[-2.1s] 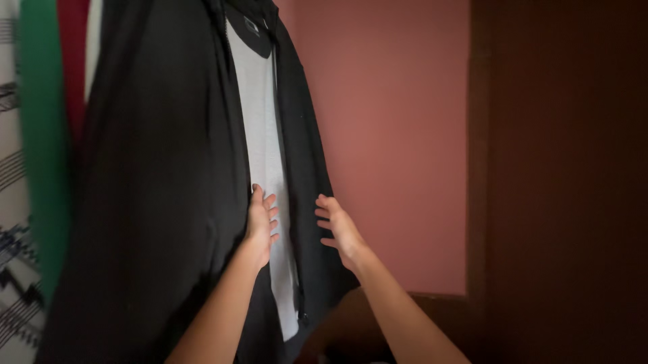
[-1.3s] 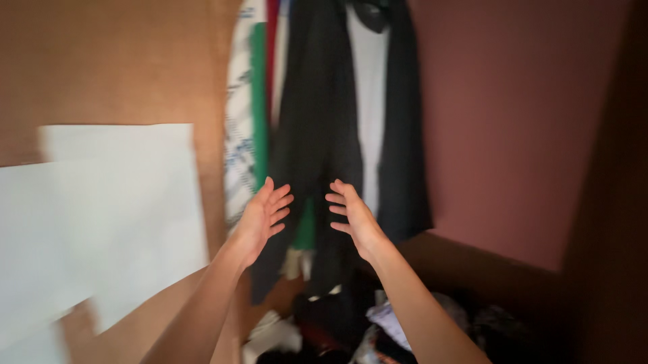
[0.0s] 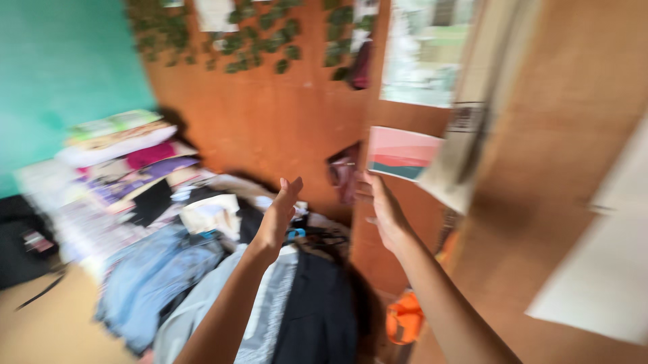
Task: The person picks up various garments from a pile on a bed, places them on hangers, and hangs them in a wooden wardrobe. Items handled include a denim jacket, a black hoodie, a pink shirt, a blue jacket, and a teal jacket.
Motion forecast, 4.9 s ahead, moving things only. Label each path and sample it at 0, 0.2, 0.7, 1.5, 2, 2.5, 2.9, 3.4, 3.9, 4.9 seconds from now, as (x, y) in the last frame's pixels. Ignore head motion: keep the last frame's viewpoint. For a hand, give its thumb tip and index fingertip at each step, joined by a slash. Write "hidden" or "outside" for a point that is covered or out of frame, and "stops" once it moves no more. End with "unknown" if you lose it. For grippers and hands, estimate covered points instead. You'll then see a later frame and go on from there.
light blue denim jacket: (157, 281) (157, 281) (157, 281) (157, 281) (157, 281) (157, 281) (157, 281) (180, 274) (170, 273) (152, 149)
blue plastic hanger: hidden hidden hidden (212, 232) (212, 232) (212, 232) (212, 232) (215, 235) (199, 236) (190, 134)
left hand: (281, 184)/(297, 180) (222, 181)/(240, 178) (138, 177)/(158, 180) (132, 190)/(143, 194) (153, 203)/(163, 218) (184, 222)/(188, 233) (192, 238)/(194, 237) (199, 237)/(201, 232) (189, 234)/(188, 227) (186, 132)/(191, 128)
right hand: (368, 176)/(357, 178) (314, 172)/(312, 174) (227, 151)/(223, 155) (181, 187)/(180, 193) (204, 196)/(203, 203) (209, 214)/(210, 221) (213, 232)/(215, 237) (210, 238)/(223, 237) (200, 236)/(206, 241) (193, 142)/(197, 138)

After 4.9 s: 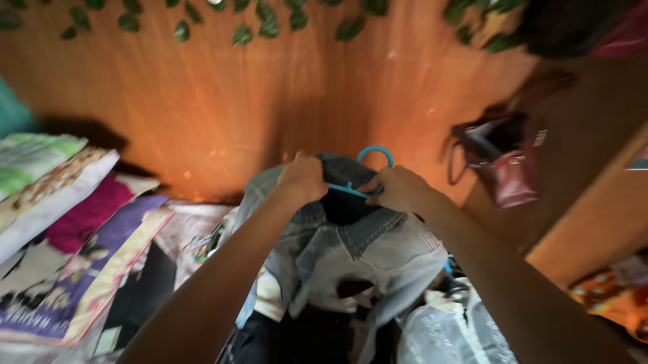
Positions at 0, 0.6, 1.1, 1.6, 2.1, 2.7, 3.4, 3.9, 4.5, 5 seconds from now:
light blue denim jacket: (339, 253) (465, 263) outside outside outside outside outside hidden outside outside
blue plastic hanger: (351, 189) (493, 161) outside outside outside hidden hidden hidden hidden hidden
left hand: (322, 185)/(315, 171) (401, 145)/(418, 137) outside outside outside outside unknown
right hand: (371, 203)/(361, 191) (538, 178)/(515, 161) outside outside outside unknown

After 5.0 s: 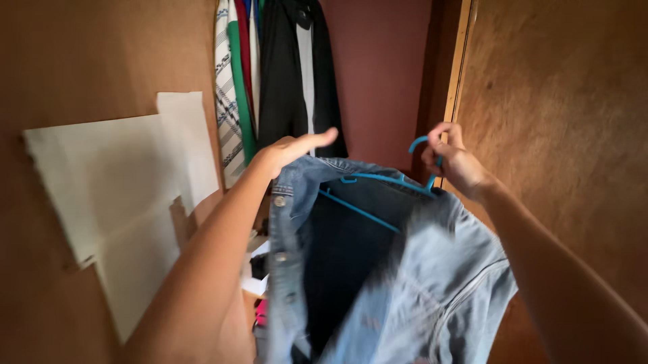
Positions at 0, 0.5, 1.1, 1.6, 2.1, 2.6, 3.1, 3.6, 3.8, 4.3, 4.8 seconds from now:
light blue denim jacket: (380, 268) (376, 234) (345, 219) (306, 240) (292, 232) (305, 242) (301, 225) (298, 225) (297, 221) (290, 230) (284, 213)
blue plastic hanger: (415, 190) (421, 181) (409, 199) (385, 170) (343, 168) (334, 175) (350, 169) (342, 145) (327, 117) (303, 133) (292, 131)
left hand: (324, 153)/(304, 157) (321, 131)/(319, 128) (343, 119)/(328, 110) (291, 128)/(287, 122) (309, 158)/(308, 153) (286, 145)/(287, 140) (300, 145)/(284, 118) (297, 129)/(295, 127) (286, 116)/(284, 115) (254, 127)/(254, 122) (233, 117)/(237, 113)
right hand: (433, 138)/(432, 141) (440, 146)/(436, 150) (408, 140)/(416, 147) (403, 105)/(402, 118) (351, 104)/(355, 111) (304, 140)/(303, 150) (335, 138)/(335, 135) (339, 139)/(343, 123) (344, 161)/(345, 153) (347, 181)/(350, 164) (357, 151)/(357, 138)

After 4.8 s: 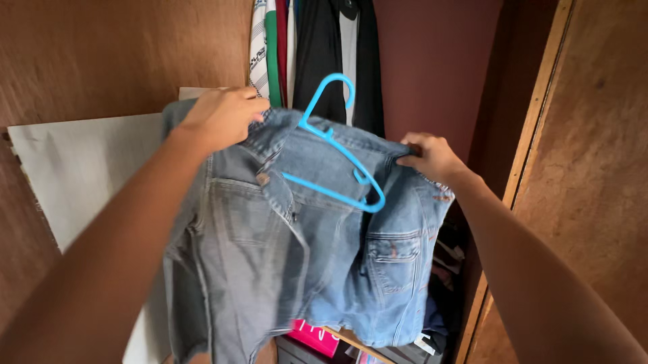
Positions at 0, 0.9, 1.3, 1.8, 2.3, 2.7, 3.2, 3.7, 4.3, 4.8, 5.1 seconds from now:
light blue denim jacket: (304, 233) (352, 228) (333, 230) (350, 153) (354, 95) (353, 55) (355, 29) (344, 50) (334, 50) (338, 48) (338, 45)
blue plastic hanger: (319, 136) (360, 112) (346, 134) (370, 60) (376, 19) outside outside outside outside stops
left hand: (251, 118)/(255, 113) (329, 134)/(315, 123) (317, 143)/(302, 141) (337, 60)/(323, 68) outside outside outside outside (353, 23)/(352, 5) (356, 12)/(348, 5) (360, 0)/(357, 4)
right hand: (399, 163)/(401, 147) (352, 105)/(356, 111) (359, 122)/(359, 122) (373, 74)/(382, 65) (391, 54)/(393, 40) (376, 8)/(381, 7) outside (366, 10)/outside (350, 26)/(355, 12) (367, 9)/(369, 1) (364, 10)/(364, 6)

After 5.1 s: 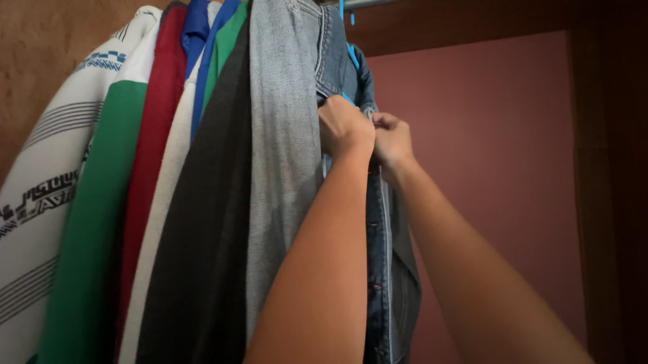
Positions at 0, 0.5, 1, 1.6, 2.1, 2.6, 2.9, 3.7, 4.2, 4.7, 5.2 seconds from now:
light blue denim jacket: (309, 182) (311, 181) (313, 172) (319, 175) (320, 171) (315, 169) (317, 170) (319, 217) (386, 289) stops
left hand: (359, 109)/(352, 115) (362, 95)/(349, 109) (354, 100)/(338, 102) (361, 94)/(354, 100) (361, 108)/(359, 110) (360, 110)/(356, 111) (362, 105)/(364, 105) (355, 355)/(344, 353) (375, 272)/(379, 281) outside unknown
right hand: (364, 128)/(362, 121) (377, 126)/(365, 112) (376, 119)/(364, 104) (361, 113)/(360, 107) (367, 98)/(373, 99) (366, 105)/(365, 107) (378, 109)/(378, 110) (349, 291)/(360, 250) (384, 268)/(370, 253) outside unknown

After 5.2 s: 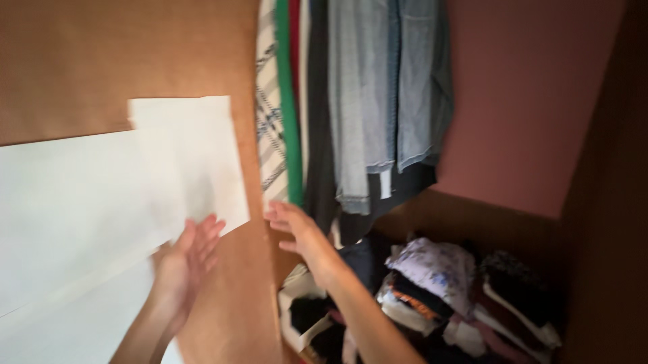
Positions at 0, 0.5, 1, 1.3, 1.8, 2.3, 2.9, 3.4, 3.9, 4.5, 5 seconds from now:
left hand: (187, 220)/(214, 219) outside unknown
right hand: (283, 207)/(272, 207) outside/(112, 361) outside outside unknown

